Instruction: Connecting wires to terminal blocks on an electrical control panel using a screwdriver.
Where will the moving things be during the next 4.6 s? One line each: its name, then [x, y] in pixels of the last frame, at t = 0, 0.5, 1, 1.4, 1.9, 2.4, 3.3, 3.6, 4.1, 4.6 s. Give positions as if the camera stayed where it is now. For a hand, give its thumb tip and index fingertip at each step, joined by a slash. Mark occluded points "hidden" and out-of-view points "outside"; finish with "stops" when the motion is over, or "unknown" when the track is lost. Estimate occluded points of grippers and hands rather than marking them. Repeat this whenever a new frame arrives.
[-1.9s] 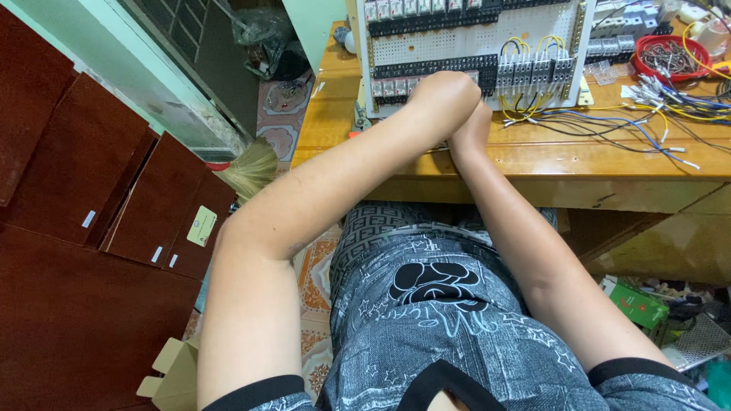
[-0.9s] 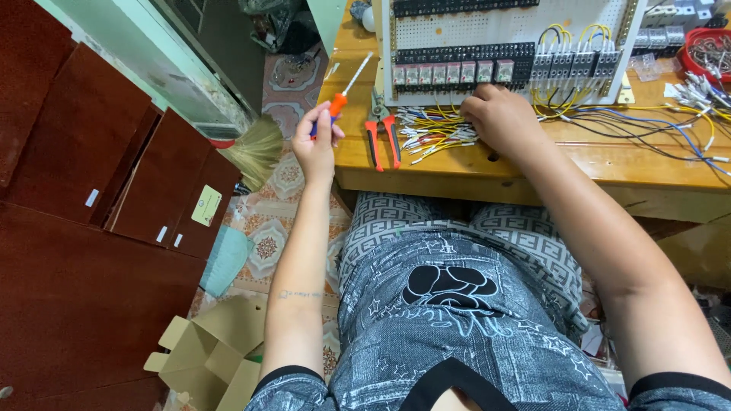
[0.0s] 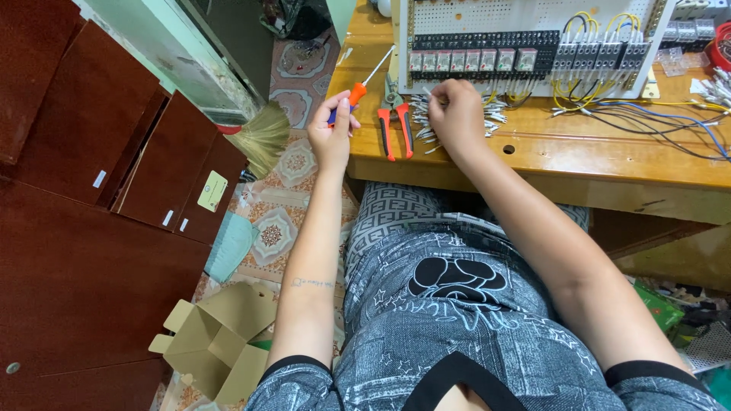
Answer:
orange and blue screwdriver: [359, 91] [361, 90] [375, 109] [408, 97] hidden hidden hidden hidden hidden [440, 70]
yellow jumper wire with white ferrules: [433, 98] [438, 90] [443, 89] hidden hidden hidden [448, 77] hidden hidden hidden
left hand: [344, 102]/[347, 94] [345, 101]/[349, 94] [368, 120]/[369, 112] [404, 109]/[405, 101] [435, 89]/[442, 85] [438, 82]/[441, 79] [442, 63]/[432, 42] [441, 71]/[459, 36] [460, 67]/[446, 56] [459, 79]/[458, 27]
right hand: [433, 100]/[434, 98] [441, 97]/[439, 96] [450, 100]/[447, 107] [446, 96]/[444, 99] [441, 95]/[447, 103] [443, 98]/[444, 103] [443, 91]/[444, 95] [440, 76]/[448, 98] [440, 84]/[445, 106] [444, 99]/[445, 104]

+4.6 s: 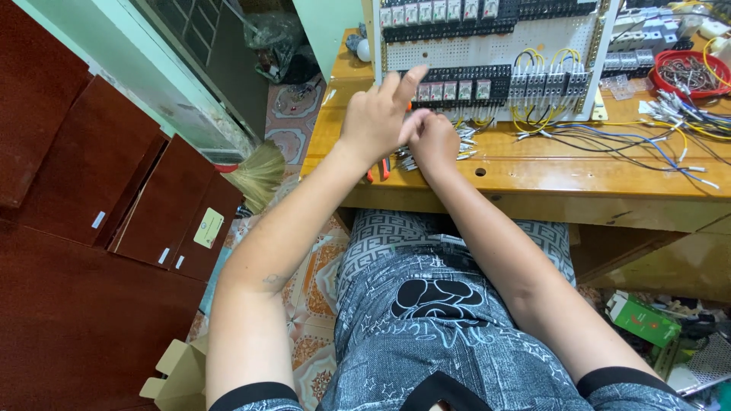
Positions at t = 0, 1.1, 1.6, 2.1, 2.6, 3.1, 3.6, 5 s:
orange and blue screwdriver: [409, 106] [374, 82] [363, 87] [363, 89] [365, 93] [364, 94] [366, 104] hidden
left hand: [428, 113]/[421, 69] [342, 83]/[352, 84] [330, 90]/[341, 90] [331, 91]/[341, 91] [334, 95]/[342, 94] [333, 96]/[342, 95] [338, 98]/[341, 103] [403, 117]/[397, 114]
right hand: [420, 131]/[421, 135] [412, 124]/[417, 122] [419, 120]/[417, 124] [415, 119]/[414, 128] [416, 118]/[414, 126] [416, 115]/[414, 123] [409, 119]/[413, 120] [416, 119]/[416, 116]

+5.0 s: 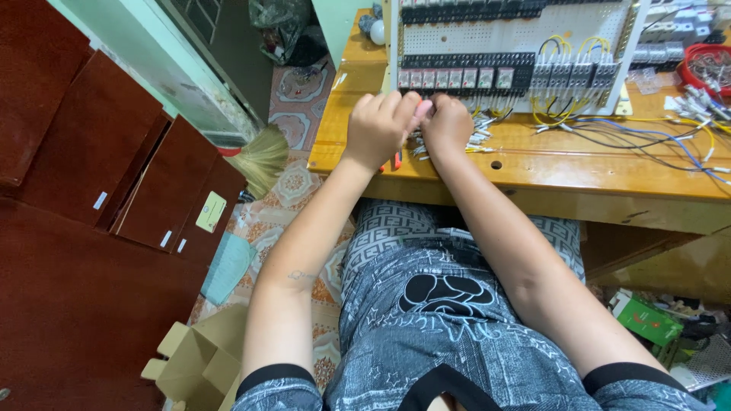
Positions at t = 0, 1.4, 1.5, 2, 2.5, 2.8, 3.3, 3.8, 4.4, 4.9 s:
orange and blue screwdriver: hidden [415, 91] [415, 93] [416, 96] [392, 105] [329, 101] [338, 103] [342, 104] stops
left hand: [419, 105]/[413, 102] [426, 91]/[415, 69] [420, 92]/[419, 70] [413, 105]/[422, 89] [379, 110]/[377, 90] [317, 123]/[314, 108] [325, 121]/[322, 108] [328, 121]/[322, 108] stops
right hand: [428, 108]/[428, 105] [424, 110]/[424, 106] [425, 111]/[424, 106] [425, 111]/[425, 104] [422, 111]/[424, 112] [447, 87]/[453, 65] [473, 90]/[457, 73] [448, 156]/[450, 143] [460, 147]/[462, 143] [440, 161]/[448, 156]

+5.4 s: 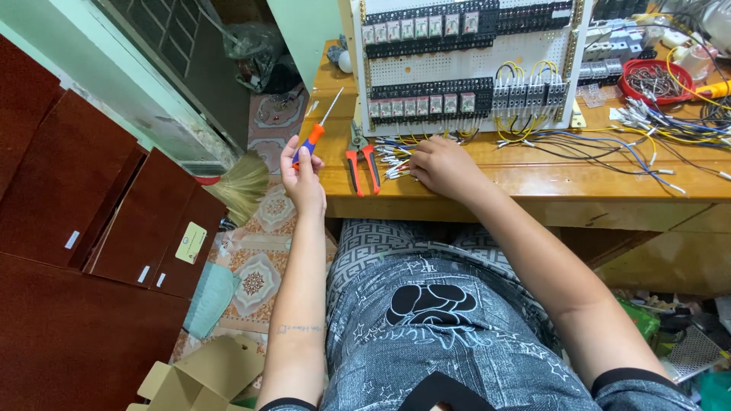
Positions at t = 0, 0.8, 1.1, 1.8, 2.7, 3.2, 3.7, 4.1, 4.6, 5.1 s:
right hand: [412, 173]/[417, 168] [418, 173]/[421, 168] [418, 173]/[421, 168] [417, 169]/[420, 167] [404, 175]/[391, 160] [420, 176]/[424, 172] [427, 164]/[430, 160] [445, 152]/[439, 152] [523, 164]/[521, 159] [526, 154]/[530, 145]

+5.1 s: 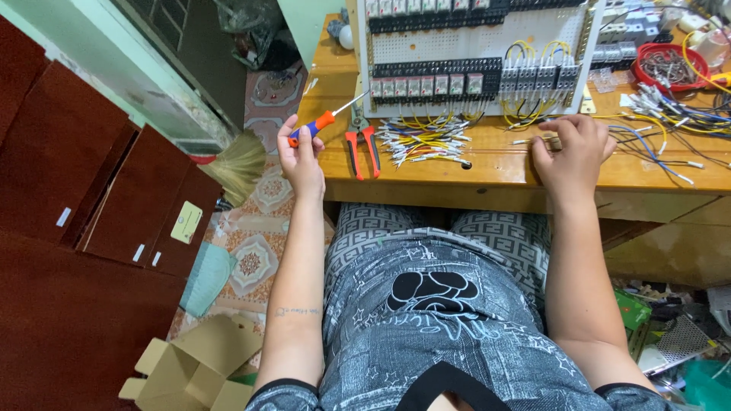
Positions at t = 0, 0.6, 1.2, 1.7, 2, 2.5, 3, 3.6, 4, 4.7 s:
orange and blue screwdriver: [327, 119] [327, 121] [329, 119] [327, 120] [324, 119] [283, 140] [348, 203] [389, 209] [392, 214] [400, 199]
short yellow jumper wire with white ends: hidden hidden hidden hidden hidden hidden hidden [405, 174] [414, 189] [420, 193]
left hand: [302, 129]/[295, 119] [303, 130]/[294, 120] [303, 129]/[295, 119] [303, 130]/[294, 119] [300, 127]/[289, 117] [260, 152]/[267, 155] [334, 159]/[331, 139] [395, 158]/[398, 150] [405, 173]/[408, 161] [421, 183]/[419, 166]
right hand: [537, 138]/[542, 129] [440, 155]/[441, 152] [523, 130]/[525, 127] [433, 142]/[435, 135] [435, 138]/[440, 140] [429, 151]/[434, 145] [413, 139]/[409, 140] [423, 182]/[423, 169] [427, 181]/[428, 159] [422, 187]/[430, 162]

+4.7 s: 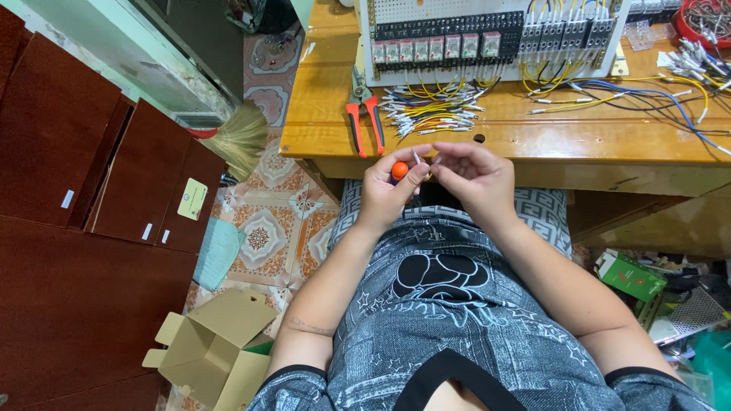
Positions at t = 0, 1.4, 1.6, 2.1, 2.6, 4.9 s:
orange and blue screwdriver: [405, 183] [429, 68] [438, 67] hidden hidden hidden
short yellow jumper wire with white ends: [427, 176] [452, 84] [451, 84] hidden hidden hidden
left hand: [428, 165]/[426, 145] [421, 77]/[416, 51] [429, 81]/[429, 58] [455, 79]/[467, 73] [443, 88]/[450, 82] [445, 63]/[463, 35]
right hand: [430, 169]/[439, 141] [453, 82]/[464, 79] [453, 84]/[464, 79] [460, 77]/[465, 80] [459, 80]/[467, 84] [454, 74]/[449, 78]

